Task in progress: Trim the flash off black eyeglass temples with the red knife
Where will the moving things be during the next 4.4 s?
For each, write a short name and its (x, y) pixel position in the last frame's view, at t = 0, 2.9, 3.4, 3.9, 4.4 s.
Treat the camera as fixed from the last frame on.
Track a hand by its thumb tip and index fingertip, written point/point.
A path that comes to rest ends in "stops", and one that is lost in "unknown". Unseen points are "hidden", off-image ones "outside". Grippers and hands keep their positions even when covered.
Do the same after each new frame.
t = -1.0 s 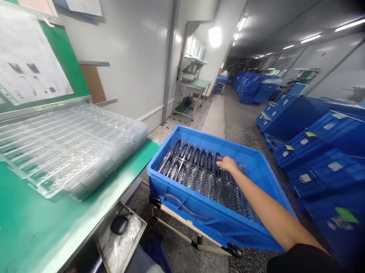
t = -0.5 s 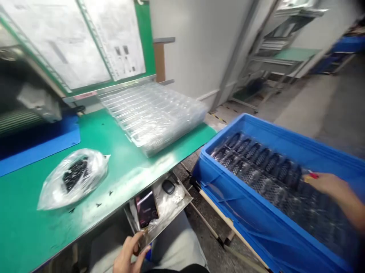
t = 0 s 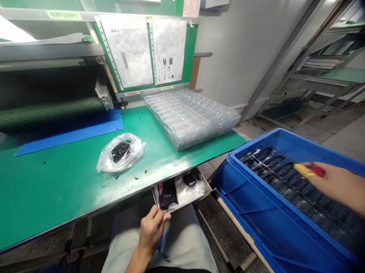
red utility knife: hidden (136, 225) (127, 201) (126, 220) (129, 193)
black plastic eyeglass part: hidden outside (48, 242) (29, 253) (99, 210)
metal workbench drawer: (181, 190) (168, 184) stops
left hand: (167, 213)/(168, 215) (95, 236)/(112, 229) (92, 206)/(110, 205) (92, 215)/(105, 213) (102, 193)/(117, 195)

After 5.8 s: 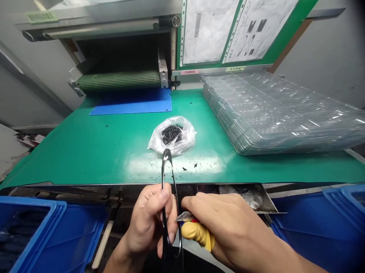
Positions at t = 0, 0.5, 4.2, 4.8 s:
red utility knife: (191, 218) (193, 214) hidden (216, 246)
black plastic eyeglass part: (170, 205) (176, 208) (207, 143) (207, 143)
left hand: (168, 187)/(165, 219) (176, 186)/(168, 216) unknown

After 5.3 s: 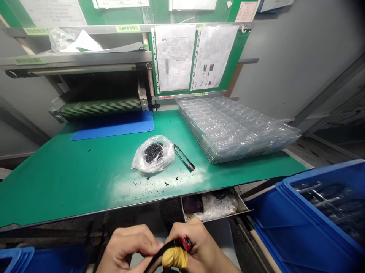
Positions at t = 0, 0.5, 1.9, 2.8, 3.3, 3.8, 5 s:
red utility knife: (186, 243) (189, 192) hidden hidden (181, 181) (170, 184) (181, 156)
black plastic eyeglass part: (161, 253) (143, 204) hidden hidden (149, 170) (154, 187) (156, 190)
left hand: (162, 253)/(161, 265) (168, 194)/(168, 195) unknown
right hand: (159, 267)/(175, 263) (169, 187)/(172, 200) unknown

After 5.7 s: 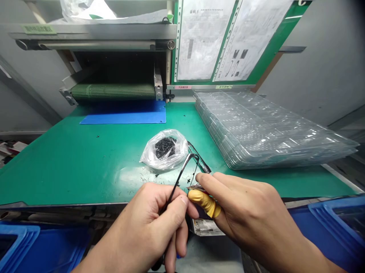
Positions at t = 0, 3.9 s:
left hand: (190, 194)/(195, 224) (182, 256)/(189, 261)

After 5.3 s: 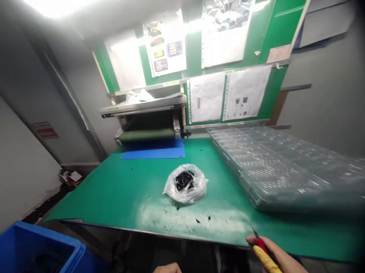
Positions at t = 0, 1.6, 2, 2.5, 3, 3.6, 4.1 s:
left hand: outside (164, 161)/(162, 163) (165, 162)/(163, 162) (158, 163)/(149, 154) (172, 163)/(162, 147) (173, 166)/(168, 150) (174, 172)/(170, 167)

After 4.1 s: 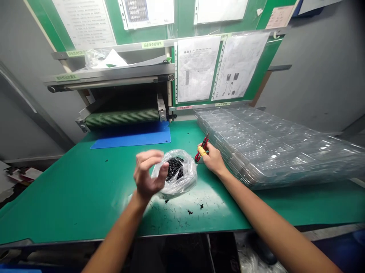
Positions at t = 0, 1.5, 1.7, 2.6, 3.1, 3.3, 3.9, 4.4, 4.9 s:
red utility knife: (201, 149) (203, 151) (203, 151) (201, 152) (215, 171) (224, 230) outside outside outside
left hand: (164, 165)/(157, 160) outside outside outside outside outside outside outside outside
right hand: (196, 147)/(197, 147) (197, 150)/(198, 149) (197, 150)/(198, 149) (196, 150)/(198, 150) (213, 162)/(207, 160) (219, 204)/(205, 198) outside outside outside

